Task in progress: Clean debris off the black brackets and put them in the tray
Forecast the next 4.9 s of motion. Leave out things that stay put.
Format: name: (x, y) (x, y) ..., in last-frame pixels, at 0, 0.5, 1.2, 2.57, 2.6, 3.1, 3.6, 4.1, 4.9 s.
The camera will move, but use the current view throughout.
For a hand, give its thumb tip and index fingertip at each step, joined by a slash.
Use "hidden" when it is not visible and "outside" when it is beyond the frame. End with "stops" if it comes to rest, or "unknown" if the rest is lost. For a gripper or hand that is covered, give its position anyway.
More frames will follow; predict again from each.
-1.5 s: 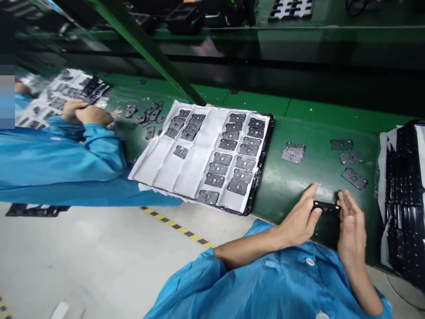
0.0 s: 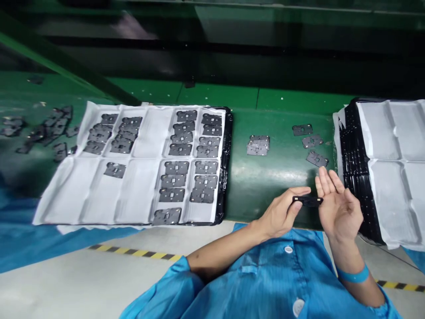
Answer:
black plastic bracket: (307, 200) (304, 188) (300, 185) (302, 183) (302, 183) (301, 182) stops
left hand: (301, 206)/(311, 194) (299, 189)/(295, 200) (293, 187)/(289, 199) (294, 184)/(290, 195) (294, 184)/(290, 195) (289, 179)/(286, 192) (287, 178)/(284, 191) (287, 178)/(283, 191) (287, 188)/(283, 191)
right hand: (345, 186)/(328, 174) (313, 187)/(305, 183) (308, 181)/(299, 183) (307, 185)/(300, 181) (307, 186)/(300, 181) (307, 183)/(299, 185) (304, 187)/(296, 185) (303, 188)/(295, 187) (304, 185)/(299, 190)

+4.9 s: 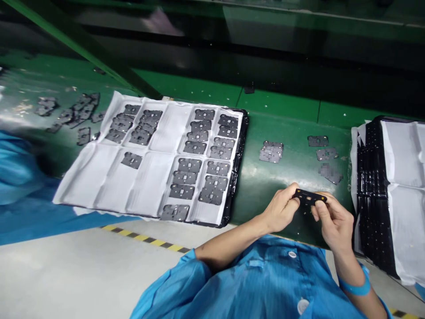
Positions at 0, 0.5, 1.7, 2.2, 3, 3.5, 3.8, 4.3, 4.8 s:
black plastic bracket: (310, 198) (313, 196) (309, 198) (318, 200) (318, 202) (315, 204) (310, 204) (303, 205) (281, 207)
left hand: (298, 201)/(293, 204) (304, 192)/(309, 192) (299, 193)/(301, 197) unknown
right hand: (316, 201)/(310, 204) (320, 200)/(314, 202) (316, 201)/(308, 195) (317, 199)/(306, 194) (327, 198)/(314, 196) (324, 198)/(311, 198) (319, 198)/(308, 196) (313, 199)/(303, 199) (293, 210)/(285, 202)

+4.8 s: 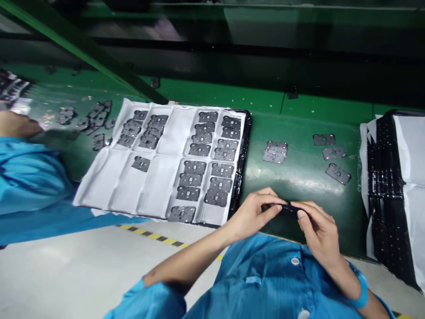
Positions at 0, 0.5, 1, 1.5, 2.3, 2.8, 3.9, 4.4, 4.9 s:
black plastic bracket: (287, 208) (275, 159) stops
black plastic bracket: (292, 94) (292, 94) (292, 94) (302, 73) (308, 172) (353, 225) (332, 202) (325, 194) (322, 203)
thin dark scraper tool: hidden (311, 194) (304, 193) (307, 193) (328, 197) hidden hidden hidden hidden
left hand: (284, 206)/(290, 207) (267, 157)/(268, 155) (295, 108)/(291, 107) (308, 99)/(301, 88) (287, 156)/(289, 161) (333, 213)/(337, 216) (318, 203)/(311, 204) (319, 199)/(314, 204) (319, 204)/(314, 215)
right hand: (300, 212)/(290, 204) (317, 201)/(312, 195) (311, 201)/(304, 195) (314, 201)/(307, 194) (335, 206)/(336, 194) (361, 209)/(360, 191) (330, 201)/(325, 198) (326, 200)/(321, 203) (333, 200)/(328, 197)

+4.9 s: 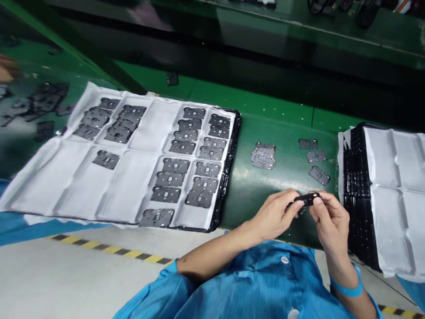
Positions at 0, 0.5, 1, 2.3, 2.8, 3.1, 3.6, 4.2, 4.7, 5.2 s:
black plastic bracket: (307, 199) (310, 200) (309, 202) (305, 197) (304, 200) (305, 200) (304, 200) (314, 194) (307, 196) (305, 196)
left hand: (304, 203)/(299, 214) (302, 204)/(297, 211) (302, 205)/(297, 211) (296, 195)/(292, 206) (291, 195)/(288, 205) (292, 198)/(290, 206) (291, 195)/(289, 205) (289, 206)/(295, 206) (298, 191)/(303, 194) (298, 191)/(302, 195)
right hand: (315, 199)/(311, 197) (313, 197)/(307, 197) (313, 198)/(306, 199) (311, 198)/(306, 200) (308, 202)/(304, 205) (310, 201)/(305, 204) (309, 202)/(304, 203) (320, 197)/(317, 198) (313, 201)/(309, 199) (311, 200)/(307, 200)

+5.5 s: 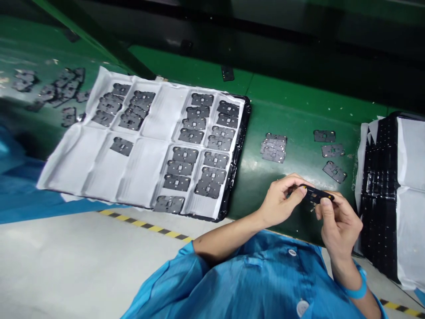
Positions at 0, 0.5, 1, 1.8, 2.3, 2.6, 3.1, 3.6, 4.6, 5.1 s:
black plastic bracket: (317, 195) (314, 195) (313, 202) (310, 200) (311, 203) (304, 202) (300, 203) (278, 175) (274, 164) (271, 163)
thin dark scraper tool: hidden hidden hidden hidden hidden hidden hidden (293, 185) (294, 192) (289, 166)
left hand: (311, 189)/(313, 193) (307, 188)/(309, 194) (308, 193)/(306, 200) (306, 191)/(305, 199) (305, 199)/(306, 205) (300, 194)/(299, 200) (297, 197)/(294, 200) (268, 172)/(268, 172) (268, 167)/(273, 159) (265, 168)/(268, 160)
right hand: (322, 199)/(318, 199) (319, 202)/(314, 200) (322, 200)/(313, 203) (321, 201)/(308, 199) (320, 198)/(309, 200) (313, 200)/(304, 194) (309, 195)/(302, 200) (297, 198)/(294, 185) (298, 200)/(293, 195) (287, 168)/(281, 165)

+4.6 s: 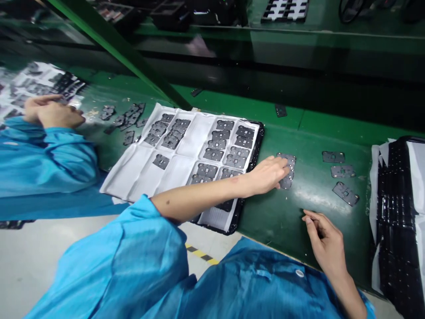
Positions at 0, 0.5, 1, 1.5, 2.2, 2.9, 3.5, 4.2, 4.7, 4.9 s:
thin dark scraper tool: (303, 211) (298, 184) (291, 176) hidden hidden (289, 181) (297, 188) (309, 197) (318, 205) (327, 209)
left hand: (278, 184)/(282, 177) (275, 184)/(278, 177) (274, 186)/(277, 177) (275, 185)/(277, 176) (275, 186)/(278, 178) (275, 186)/(277, 179) (273, 187)/(276, 179) (281, 180)/(282, 174) (300, 133)/(297, 132) (295, 153)/(298, 141)
right hand: (307, 219)/(302, 214) (296, 186)/(291, 183) (294, 176)/(288, 177) (308, 180)/(304, 182) (292, 176)/(290, 181) (292, 179)/(289, 182) (295, 178)/(293, 182) (310, 200)/(308, 201) (322, 209)/(316, 210) (330, 213)/(322, 209)

